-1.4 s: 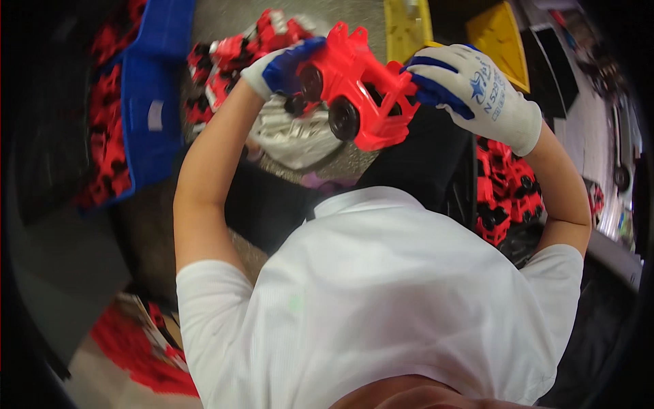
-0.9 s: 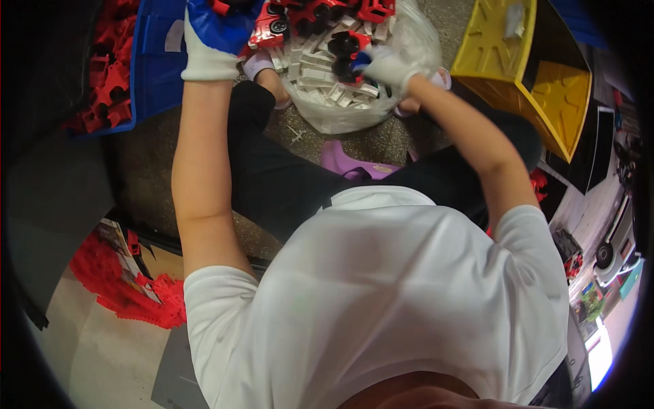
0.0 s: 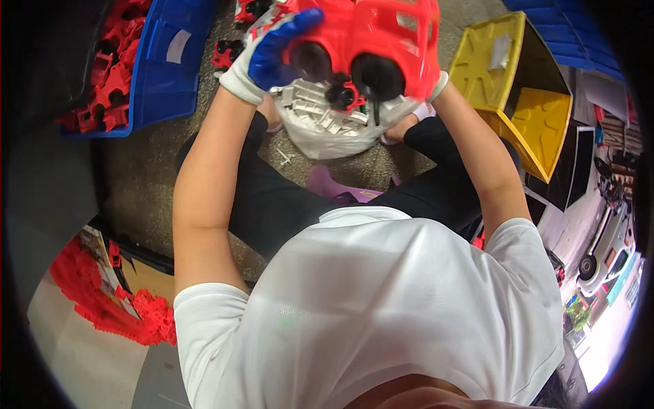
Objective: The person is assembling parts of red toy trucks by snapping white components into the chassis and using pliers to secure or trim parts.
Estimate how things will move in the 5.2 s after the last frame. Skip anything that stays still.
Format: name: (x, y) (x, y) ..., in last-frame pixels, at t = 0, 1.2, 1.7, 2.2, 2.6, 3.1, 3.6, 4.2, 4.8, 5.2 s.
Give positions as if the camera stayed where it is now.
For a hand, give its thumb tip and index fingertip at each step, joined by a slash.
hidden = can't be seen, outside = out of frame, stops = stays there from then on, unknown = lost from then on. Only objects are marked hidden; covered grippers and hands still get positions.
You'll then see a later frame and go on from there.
red toy truck: (363, 46) (415, 118) (393, 148) (400, 176) (402, 181) (403, 180) (405, 183) (402, 184) (411, 181) (423, 202)
white plastic ladder piece: hidden hidden (455, 156) (438, 173) (440, 173) (459, 157) (436, 168) (427, 166) (439, 144) (449, 174)
left hand: (307, 60)/(312, 18) (391, 91)/(406, 85) (389, 154)/(404, 116) (400, 177)/(409, 154) (410, 183)/(418, 151) (411, 182)/(415, 154) (414, 187)/(416, 156) (411, 189)/(406, 154) (420, 176)/(426, 164) (439, 201)/(436, 182)
right hand: (383, 61)/(366, 53) (441, 120)/(445, 91) (458, 146)/(447, 146) (446, 166)/(441, 161) (449, 171)/(442, 163) (461, 168)/(453, 153) (439, 192)/(439, 166) (429, 184)/(433, 168) (442, 177)/(443, 154) (452, 200)/(457, 178)

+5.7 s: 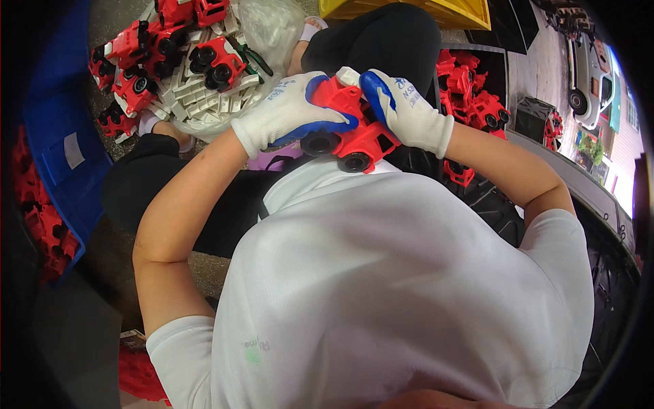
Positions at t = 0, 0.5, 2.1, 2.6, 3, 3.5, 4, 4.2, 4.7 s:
red toy truck: (347, 125) (335, 116) outside (195, 17) stops
white plastic ladder piece: (349, 79) (349, 94) hidden hidden hidden hidden hidden hidden (171, 35)
red toy truck: hidden hidden (486, 114) (485, 108) (482, 76) (210, 66) (168, 73) (169, 73) (311, 102)
white plastic ladder piece: hidden hidden hidden hidden hidden hidden hidden (239, 88) (318, 50)
left hand: (347, 121)/(337, 96) (325, 138)/(333, 75) (190, 20)/outside (131, 28)/(135, 30) (314, 9)/outside (146, 136)/(112, 83) (129, 90)/(116, 76) (128, 92)/(119, 75) (289, 122)/(281, 59)
right hand: (372, 104)/(360, 78) (360, 121)/(360, 75) (512, 112)/(513, 120) (500, 102)/(500, 109) (491, 33)/(469, 17) (247, 33)/(252, 37) (244, 90)/(247, 72) (246, 94)/(250, 80) (342, 65)/(335, 41)

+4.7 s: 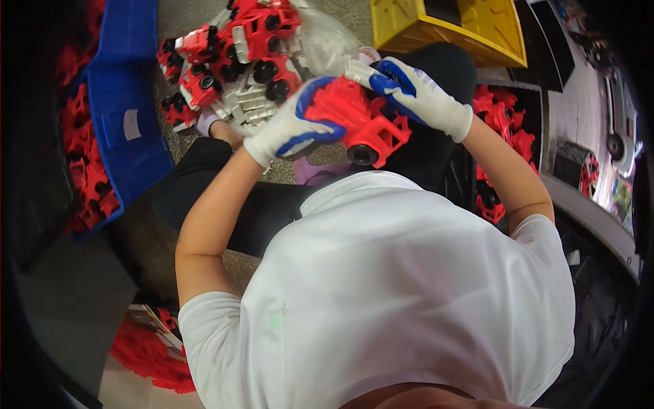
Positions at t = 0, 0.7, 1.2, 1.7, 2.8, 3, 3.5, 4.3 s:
red toy truck: (358, 121) (390, 141) (396, 143) (381, 139) (323, 96) (228, 70) (215, 71) hidden
white plastic ladder piece: (366, 76) (410, 108) (407, 111) (389, 104) (234, 58) (216, 56) (226, 39) hidden
red toy truck: hidden hidden hidden hidden hidden hidden (489, 115) (321, 89)
left hand: (336, 133)/(336, 80) (379, 139)/(376, 100) (389, 141)/(380, 102) (370, 138)/(377, 100) (319, 98)/(304, 59) (221, 72)/(227, 72) (218, 75)/(208, 62) (279, 105)/(273, 38)
right hand: (385, 90)/(381, 70) (427, 118)/(418, 95) (423, 137)/(418, 109) (404, 127)/(404, 97) (342, 77)/(344, 40) (444, 31)/(453, 16) (491, 130)/(501, 130) (347, 58)/(344, 49)

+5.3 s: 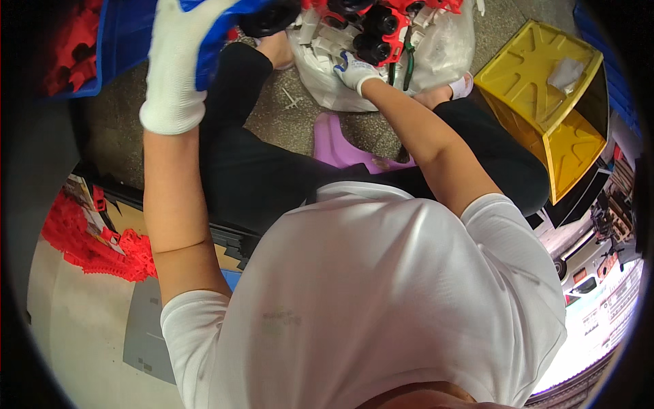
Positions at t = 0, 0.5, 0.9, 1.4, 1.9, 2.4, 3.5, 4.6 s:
red toy truck: (268, 12) (370, 41) (439, 167) (450, 171) (445, 200) (435, 204) (445, 204) (438, 188)
white plastic ladder piece: hidden (392, 74) (413, 91) (442, 116) (470, 145) (465, 176) (467, 184) (460, 163)
left hand: outside (303, 23)/outside (433, 142)/(454, 121) (428, 144)/(453, 128) (441, 183)/(468, 156) (427, 209)/(447, 160) (440, 210)/(464, 167) (439, 200)/(453, 164)
right hand: (336, 65)/(345, 52) (407, 97)/(393, 57) (438, 154)/(438, 105) (468, 204)/(473, 150) (464, 161)/(468, 120) (467, 201)/(484, 171) (466, 208)/(477, 186) (457, 191)/(473, 165)

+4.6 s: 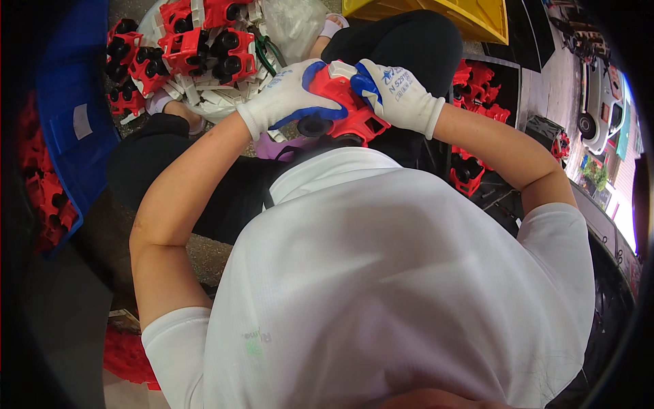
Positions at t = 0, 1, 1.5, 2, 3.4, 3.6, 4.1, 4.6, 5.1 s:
red toy truck: (342, 107) (239, 8) (190, 17) hidden hidden hidden (172, 16) stops
white plastic ladder piece: (343, 72) outside outside hidden hidden hidden hidden hidden hidden
red toy truck: hidden hidden (446, 71) (523, 29) (159, 91) (170, 76) (245, 98) (253, 75) (298, 99)
white plastic ladder piece: (275, 134) (275, 134) (275, 134) (275, 134) (282, 142) (290, 137) (297, 112) (312, 70) outside
left hand: (340, 114)/(336, 78) (231, 14)/(216, 3) (211, 29)/(207, 3) outside (134, 99)/(122, 96) (129, 96)/(132, 87) (216, 108)/(221, 61) (199, 78)/(223, 44) (281, 98)/(279, 60)
right hand: (365, 95)/(360, 64) (445, 29)/(464, 10) (449, 69)/(462, 60) (562, 64)/(568, 47) (298, 149)/(295, 146) (292, 140)/(284, 136) (297, 89)/(296, 86) (296, 40)/(283, 14) (351, 12)/outside

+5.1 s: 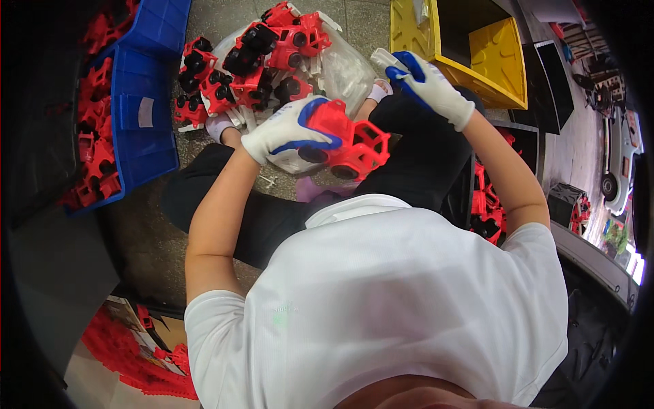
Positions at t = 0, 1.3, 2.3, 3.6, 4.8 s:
red toy truck: (345, 143) (366, 161) (333, 91) outside (334, 115)
white plastic ladder piece: (388, 61) (364, 128) (343, 63) hidden (342, 80)
green-handled pliers: (320, 105) (320, 105) hidden (376, 21) (422, 29)
left hand: (333, 140)/(335, 110) (358, 152)/(358, 132) (319, 91)/(310, 46) outside (312, 44)/(348, 72)
right hand: (392, 79)/(388, 62) (379, 144)/(379, 123) (369, 22)/(341, 22) (385, 41)/(364, 34) (468, 85)/(419, 51)

